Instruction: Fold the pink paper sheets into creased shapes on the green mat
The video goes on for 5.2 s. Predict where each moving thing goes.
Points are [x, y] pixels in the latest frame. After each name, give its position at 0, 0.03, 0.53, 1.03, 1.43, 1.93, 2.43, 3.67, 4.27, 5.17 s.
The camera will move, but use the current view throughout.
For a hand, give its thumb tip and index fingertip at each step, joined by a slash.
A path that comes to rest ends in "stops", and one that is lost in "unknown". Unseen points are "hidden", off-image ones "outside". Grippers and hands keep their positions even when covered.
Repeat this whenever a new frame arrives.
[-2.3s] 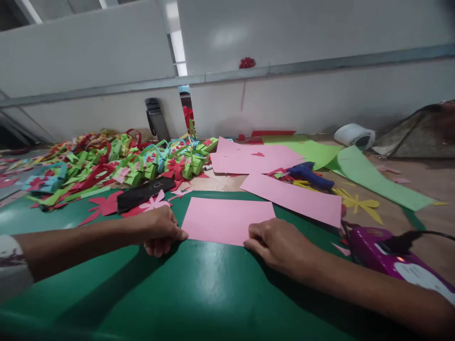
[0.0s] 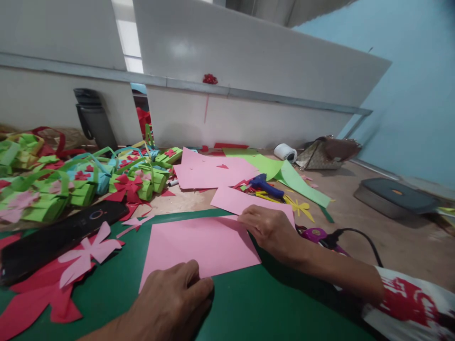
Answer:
pink paper sheet with creases: [200, 246] [200, 246] [214, 256] [206, 269] [209, 265] [199, 257] [194, 209] [199, 240] [189, 257] [191, 256]
left hand: [204, 291]/[204, 298] [204, 291]/[204, 298] [193, 267]/[211, 239] [157, 260]/[165, 245] [190, 298]/[202, 262] [206, 306]/[208, 273] [187, 221]/[185, 220] [163, 276]/[194, 252] [190, 309]/[210, 286] [194, 304]/[211, 281]
right hand: [246, 221]/[239, 227] [247, 221]/[240, 229] [272, 261]/[256, 268] [257, 243]/[251, 223] [243, 265]/[235, 262] [264, 292]/[240, 286] [260, 240]/[259, 194] [251, 214]/[243, 205] [242, 230]/[230, 218] [235, 233]/[239, 239]

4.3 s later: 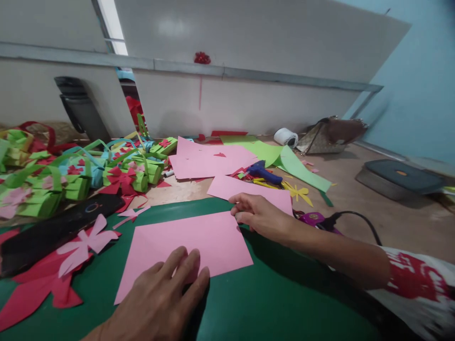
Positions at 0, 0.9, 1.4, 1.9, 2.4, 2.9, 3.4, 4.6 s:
pink paper sheet with creases: [186, 244] [188, 243] [203, 254] [204, 261] [203, 264] [199, 256] [197, 252] [200, 249]
left hand: [188, 292]/[207, 270] [192, 287]/[208, 266] [155, 283]/[171, 256] [140, 327]/[165, 305] [141, 332]/[171, 325] [163, 303]/[179, 309] [164, 299]/[178, 294] [206, 300]/[216, 276]
right hand: [239, 217]/[226, 206] [231, 220]/[235, 226] [278, 278]/[266, 278] [285, 281]/[270, 291] [274, 304]/[242, 296] [250, 283]/[252, 294] [231, 264]/[255, 282] [227, 256]/[233, 265]

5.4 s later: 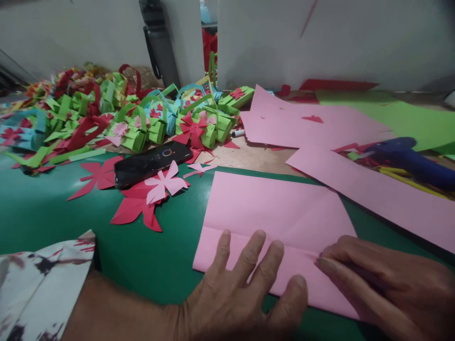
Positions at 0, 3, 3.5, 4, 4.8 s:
pink paper sheet with creases: [274, 235] [267, 234] [275, 234] [271, 236] [262, 232]
right hand: [318, 264]/[325, 277] [375, 275]/[343, 273] unknown

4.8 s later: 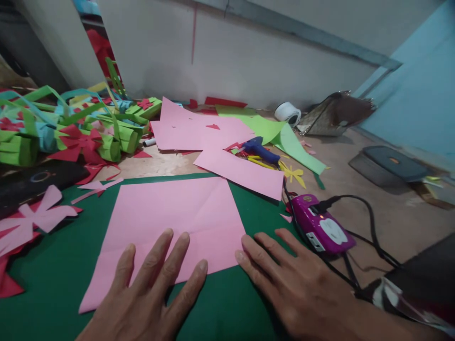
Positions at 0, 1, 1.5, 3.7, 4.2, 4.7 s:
pink paper sheet with creases: [173, 227] [182, 226] [181, 227] [177, 225] [184, 227] [182, 227]
left hand: [190, 309]/[205, 266] outside/[172, 267] outside/[116, 290] unknown
right hand: [259, 276]/[235, 254] [237, 271]/[214, 269] [239, 268]/[216, 273] [250, 244]/[237, 228] unknown

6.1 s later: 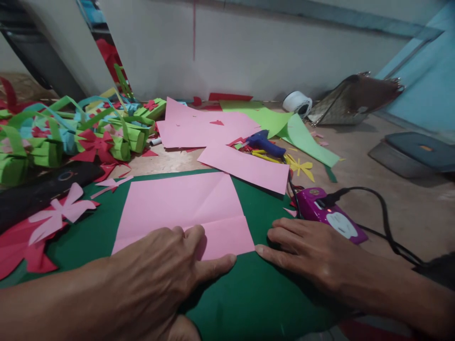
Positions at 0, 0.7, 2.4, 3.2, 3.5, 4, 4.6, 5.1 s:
pink paper sheet with creases: [186, 216] [185, 214] [186, 215] [184, 222] [184, 222] [186, 233] [187, 224] [155, 235]
left hand: outside/[235, 257] outside/[214, 270] outside/[188, 281] unknown
right hand: [285, 263]/[256, 252] [259, 256]/[235, 257] [216, 277]/[196, 266] [282, 258]/[250, 255] [291, 252]/[258, 254] [265, 264]/[238, 245] [254, 314]/[227, 279] [251, 244]/[234, 213]

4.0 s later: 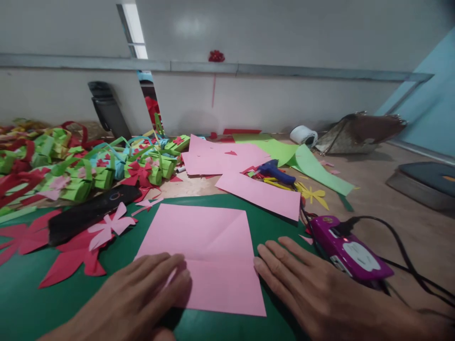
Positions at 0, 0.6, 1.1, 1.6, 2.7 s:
pink paper sheet with creases: [206, 254] [210, 244] [183, 251] [190, 267] [210, 250]
left hand: outside/[191, 279] [202, 285]/[217, 279] [156, 220]/[149, 229] [182, 213]/[175, 225] [187, 237]/[204, 239]
right hand: [282, 289]/[255, 267] [273, 314]/[248, 291] [266, 260]/[251, 233] [284, 299]/[253, 277] [238, 245]/[249, 264]

